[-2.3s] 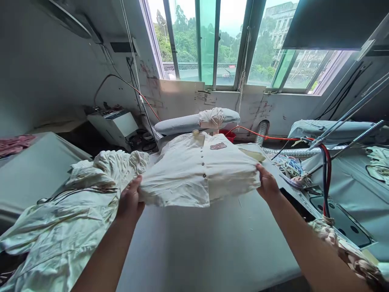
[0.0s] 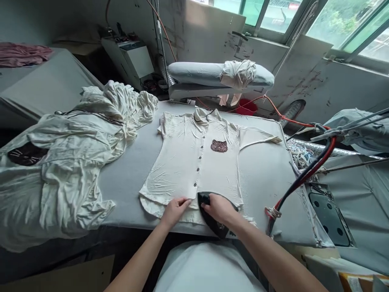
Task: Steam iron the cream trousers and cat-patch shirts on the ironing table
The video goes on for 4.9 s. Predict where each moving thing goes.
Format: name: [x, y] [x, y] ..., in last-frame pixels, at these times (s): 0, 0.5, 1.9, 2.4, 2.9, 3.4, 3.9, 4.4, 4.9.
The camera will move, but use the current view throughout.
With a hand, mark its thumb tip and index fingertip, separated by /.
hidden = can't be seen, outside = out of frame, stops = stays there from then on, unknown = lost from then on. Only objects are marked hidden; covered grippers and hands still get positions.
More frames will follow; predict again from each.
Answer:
cream cat-patch shirt: [198, 165] [199, 165] [193, 163] [195, 171] [189, 182] [182, 195] [177, 204] [179, 204] [179, 195]
black steam iron: [216, 213] [201, 213] [203, 202] [277, 177] stops
left hand: [190, 201]/[192, 204] [136, 201]/[136, 196] unknown
right hand: [206, 205]/[209, 204] [186, 206]/[194, 208] [193, 200]/[195, 201] [235, 188]/[236, 184] unknown

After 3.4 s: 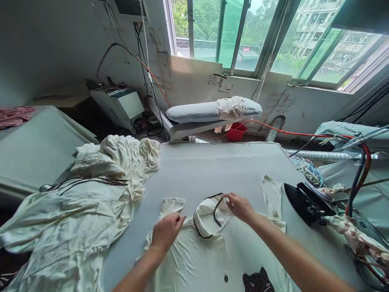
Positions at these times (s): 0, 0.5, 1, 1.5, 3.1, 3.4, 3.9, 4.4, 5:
cream cat-patch shirt: [219, 255] [217, 272] [218, 270] [216, 257] [221, 265] [223, 260] [223, 266] [225, 275] [219, 270]
black steam iron: [307, 204] [307, 204] [307, 204] [307, 204] [298, 221] [259, 219] [239, 229] [224, 216] [188, 237]
left hand: [183, 218]/[179, 227] [185, 244]/[190, 237] [204, 222]/[203, 222] [201, 207]/[199, 216] [236, 199]/[234, 209] [235, 199]/[232, 209] [224, 198]/[224, 197] [199, 210]/[204, 207] [153, 248]/[144, 262]
right hand: [230, 200]/[225, 196] [253, 224]/[246, 217] [232, 216]/[226, 209] [229, 202]/[228, 202] [291, 221]/[292, 225] [252, 208]/[256, 211] [233, 217]/[238, 221] [208, 230]/[218, 228] [169, 248]/[179, 241]

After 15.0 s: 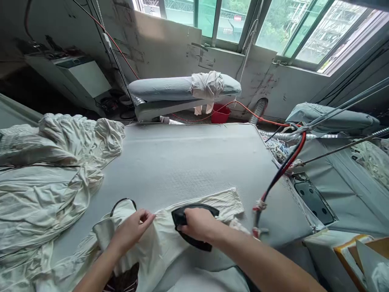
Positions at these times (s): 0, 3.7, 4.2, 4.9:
black steam iron: [194, 225] [277, 192] stops
cream cat-patch shirt: hidden [181, 187] [182, 183] [183, 179]
right hand: [184, 227]/[190, 220] [248, 211]/[254, 217] unknown

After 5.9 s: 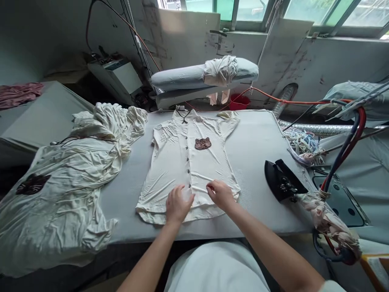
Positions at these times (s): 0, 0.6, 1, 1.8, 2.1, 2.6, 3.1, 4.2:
black steam iron: [283, 181] [283, 181] [242, 194] [162, 220] [158, 217] [244, 220] [249, 219] [174, 152]
cream cat-patch shirt: [188, 166] [191, 162] [188, 165] [184, 169] [181, 167] [187, 161] [203, 156] [176, 169]
left hand: [186, 196]/[181, 189] [192, 200]/[189, 200] [190, 213]/[191, 213] [130, 215]/[133, 215] [122, 209]/[123, 209] [239, 184]/[239, 184] [243, 183]/[241, 184] [153, 143]/[153, 144]
right hand: [211, 192]/[210, 194] [237, 189]/[237, 191] unknown

